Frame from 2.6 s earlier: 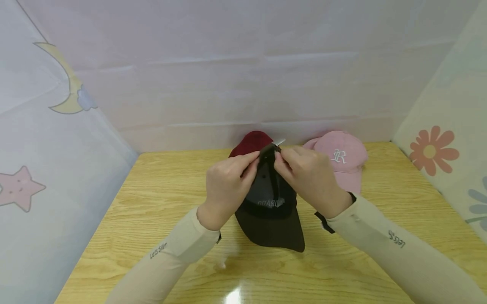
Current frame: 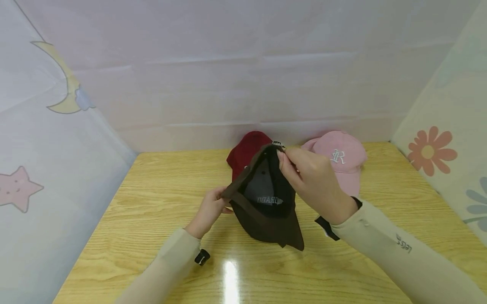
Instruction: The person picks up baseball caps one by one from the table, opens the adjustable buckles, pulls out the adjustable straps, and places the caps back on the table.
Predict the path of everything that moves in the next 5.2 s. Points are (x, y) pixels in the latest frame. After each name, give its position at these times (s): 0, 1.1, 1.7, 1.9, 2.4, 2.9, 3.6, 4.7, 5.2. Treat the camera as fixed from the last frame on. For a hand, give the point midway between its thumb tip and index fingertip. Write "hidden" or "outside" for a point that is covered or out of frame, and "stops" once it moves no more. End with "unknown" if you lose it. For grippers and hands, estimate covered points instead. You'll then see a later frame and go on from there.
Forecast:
dark brown baseball cap: (265, 198) (253, 190) (247, 184) (247, 182) (246, 180) (246, 178) (245, 177) (251, 171) (248, 171)
left hand: (240, 195) (231, 195) (226, 192) (225, 191) (225, 189) (224, 186) (222, 186) (240, 207) (234, 207)
right hand: (291, 164) (276, 166) (280, 166) (285, 166) (292, 170) (290, 185) (291, 199) (293, 201) (285, 203)

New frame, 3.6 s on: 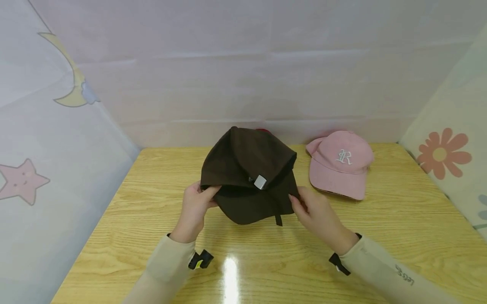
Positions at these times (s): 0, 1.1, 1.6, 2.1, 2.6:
dark brown baseball cap: (249, 176) (255, 170) (252, 170) (234, 172) (222, 172)
left hand: (225, 184) (243, 206) (236, 206) (225, 204) (215, 202)

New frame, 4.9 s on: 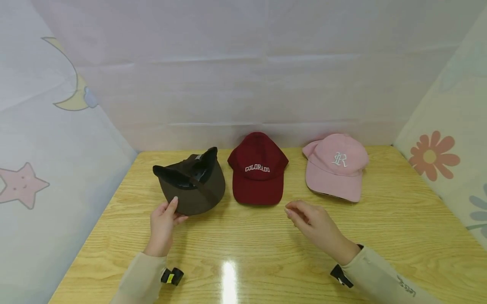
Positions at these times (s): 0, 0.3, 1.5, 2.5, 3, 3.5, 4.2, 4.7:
dark brown baseball cap: (192, 182) (190, 183) (189, 176) (190, 171) stops
left hand: (183, 200) (182, 200) (183, 194) (181, 187) (178, 185) (176, 183) (200, 185) (221, 192)

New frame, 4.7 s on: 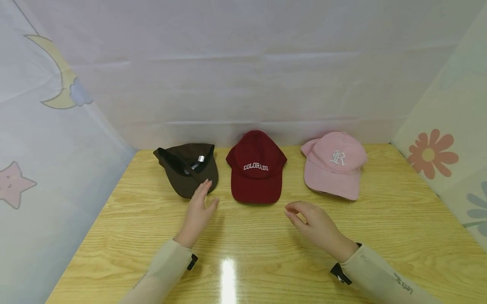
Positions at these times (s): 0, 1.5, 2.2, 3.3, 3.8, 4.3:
dark red COLORADO baseball cap: (256, 166) (256, 166) (256, 167) (257, 162) (257, 159) (254, 157)
left hand: (220, 192) (250, 199) (254, 196) (253, 186) (244, 181) (237, 176)

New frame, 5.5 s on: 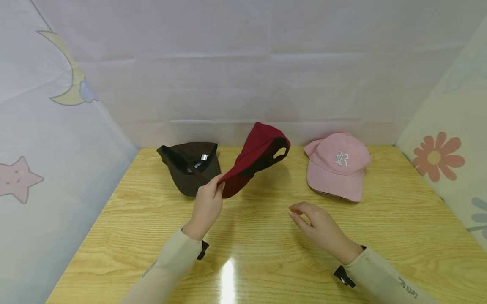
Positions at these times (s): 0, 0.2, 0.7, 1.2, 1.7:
right hand: (295, 214) (296, 214) (297, 212) (301, 203) (308, 185)

